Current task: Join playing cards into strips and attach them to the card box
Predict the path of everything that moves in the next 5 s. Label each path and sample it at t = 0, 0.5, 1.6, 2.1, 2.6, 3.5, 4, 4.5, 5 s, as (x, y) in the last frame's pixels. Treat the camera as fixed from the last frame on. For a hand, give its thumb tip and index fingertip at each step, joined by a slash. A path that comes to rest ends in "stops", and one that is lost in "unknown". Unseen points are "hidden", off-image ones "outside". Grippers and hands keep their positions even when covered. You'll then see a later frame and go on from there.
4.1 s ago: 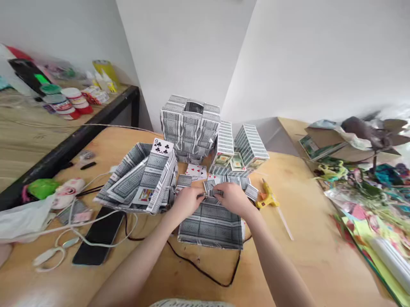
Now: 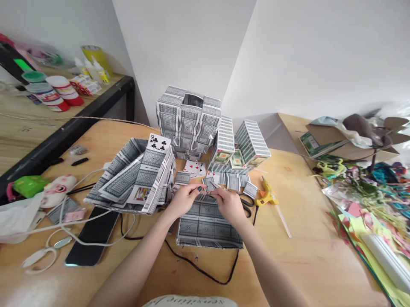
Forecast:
shallow playing-card box: (209, 224) (209, 224) (209, 226) (211, 225) (223, 219) (225, 223) (223, 222) (230, 215) (227, 215)
left hand: (199, 190)/(206, 186) (201, 190)/(207, 189) (216, 193)/(218, 198) (210, 197)/(212, 199) (208, 188)/(211, 187) (211, 193)/(212, 189) (212, 190)/(214, 184) (197, 189)/(208, 186) (200, 193)/(204, 189)
right hand: (215, 195)/(211, 197) (219, 201)/(215, 192) (222, 199)/(221, 199) (236, 192)/(234, 182) unknown

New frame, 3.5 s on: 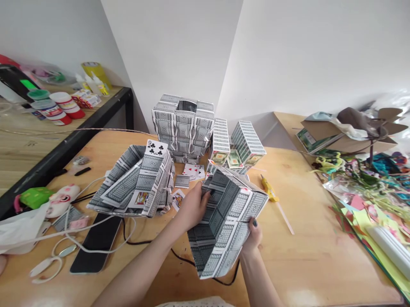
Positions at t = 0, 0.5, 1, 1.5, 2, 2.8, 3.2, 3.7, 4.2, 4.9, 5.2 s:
shallow playing-card box: (224, 222) (222, 221) (229, 214) (226, 214) (217, 209) (211, 228) (214, 226) (223, 231) (235, 228) (234, 227) (231, 229)
small folded card piece: hidden hidden hidden hidden hidden hidden (176, 213) (176, 226) (181, 229) (192, 193) hidden
left hand: (209, 193)/(210, 189) (210, 191)/(211, 185) (195, 189)/(206, 186) (198, 194)/(203, 190) (190, 197)/(196, 191) (195, 195)/(204, 189) (175, 217)/(180, 207) (172, 231)/(177, 221) (177, 229)/(179, 229) (189, 213)/(188, 197) (195, 215)/(196, 198)
right hand: (251, 217)/(234, 219) (247, 213)/(236, 213) (261, 201)/(249, 192) (255, 205)/(247, 197) (254, 212)/(245, 196) (217, 201)/(212, 202) (225, 199)/(219, 200) (239, 203)/(234, 204) (260, 208)/(259, 207) (259, 209)/(257, 208) (255, 208)/(253, 208)

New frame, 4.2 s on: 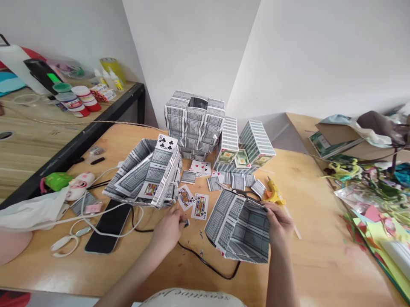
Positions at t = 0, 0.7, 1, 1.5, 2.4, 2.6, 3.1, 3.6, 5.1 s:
shallow playing-card box: (239, 227) (238, 226) (235, 227) (226, 231) (226, 232) (225, 233) (223, 235) (215, 247) (215, 247)
deep open playing-card box: (142, 173) (142, 173) (142, 173) (142, 173) (142, 173) (142, 173) (142, 173) (142, 173) (180, 175)
bunch of card strips with nine of clubs: (158, 165) (158, 165) (158, 165) (158, 165) (159, 160) (170, 165) (112, 150) (67, 157) (105, 164)
small folded card piece: (186, 223) (198, 189) hidden hidden hidden hidden hidden hidden hidden
face-up court card: (185, 198) (185, 193) (190, 189) hidden hidden hidden hidden hidden hidden
face-up black court card: (200, 206) (200, 206) (203, 200) (204, 195) stops
left hand: (181, 222)/(183, 222) (194, 208)/(194, 192) (199, 210)/(202, 194) (202, 196)/(204, 183) (159, 169)/(150, 159) (165, 177)/(161, 177) (127, 165)/(117, 155) (99, 168)/(87, 161) (122, 173)/(115, 166)
right hand: (266, 209)/(265, 208) (264, 210)/(263, 208) (261, 208)/(258, 208) (239, 204)/(234, 204) (237, 204)/(232, 205) (236, 205)/(231, 205) (235, 205)/(231, 205) (179, 189)/(164, 192) (162, 185)/(156, 174)

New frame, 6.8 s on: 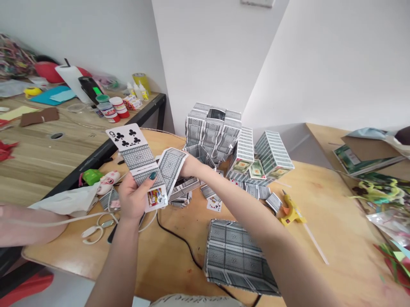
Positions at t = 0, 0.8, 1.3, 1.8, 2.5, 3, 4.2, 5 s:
deep open playing-card box: hidden (191, 170) (191, 170) (192, 171) (176, 178) stops
bunch of card strips with nine of clubs: (143, 166) (141, 167) (142, 167) (142, 167) (189, 148) (179, 162) stops
short gray-backed card strip: hidden hidden hidden hidden (225, 133) (239, 142) (241, 188) (261, 200)
left hand: (155, 176)/(149, 169) (153, 173)/(146, 169) (154, 173)/(147, 168) (154, 174)/(149, 168) (180, 158)/(178, 147) (166, 172)/(168, 167) (217, 185)/(220, 185) (231, 198)/(239, 198)

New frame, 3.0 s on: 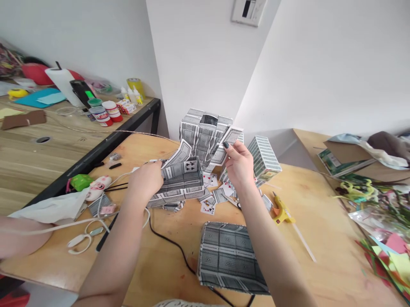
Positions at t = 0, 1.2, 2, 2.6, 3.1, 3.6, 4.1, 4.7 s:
short gray-backed card strip: (227, 147) (228, 188) (245, 199) (259, 201) (274, 200) (227, 200) stops
left hand: (160, 176)/(162, 172) (209, 188)/(212, 188) (223, 200)/(230, 200) (219, 193)/(222, 194) (211, 182)/(212, 180) (212, 177)/(213, 174) (210, 190)/(213, 185) (208, 212)/(216, 213)
right hand: (227, 146)/(228, 142) (226, 184)/(223, 176) (240, 198)/(235, 191) (250, 201)/(247, 192) (258, 193)/(254, 190) (228, 195)/(223, 189) (225, 169)/(216, 169) (216, 119)/(210, 119)

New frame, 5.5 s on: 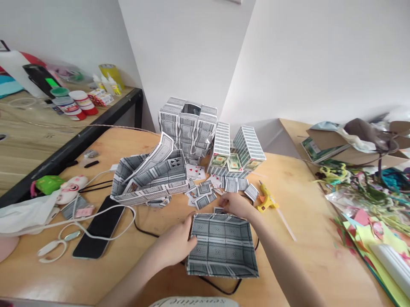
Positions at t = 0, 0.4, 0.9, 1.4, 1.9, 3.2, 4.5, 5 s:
shallow playing-card box: (222, 245) (217, 226) (218, 220) (211, 219) (210, 218) (212, 223) (204, 235) (199, 253)
square gray card piece: (252, 193) (253, 194) (254, 196) (242, 189) (239, 186) (240, 191) hidden (209, 187)
left hand: (192, 235)/(195, 219) (185, 218)/(188, 205) (199, 214)/(202, 205) (215, 196)/(218, 195) (223, 197)/(224, 191) (206, 202)/(213, 199) (189, 233)/(200, 232) (183, 215)/(191, 217)
right hand: (225, 211)/(221, 208) (241, 186)/(241, 187) (255, 200)/(260, 192) (240, 190)/(242, 189) (239, 188)/(239, 186) (242, 195)/(241, 192) (210, 192)/(208, 190) (215, 194)/(220, 197)

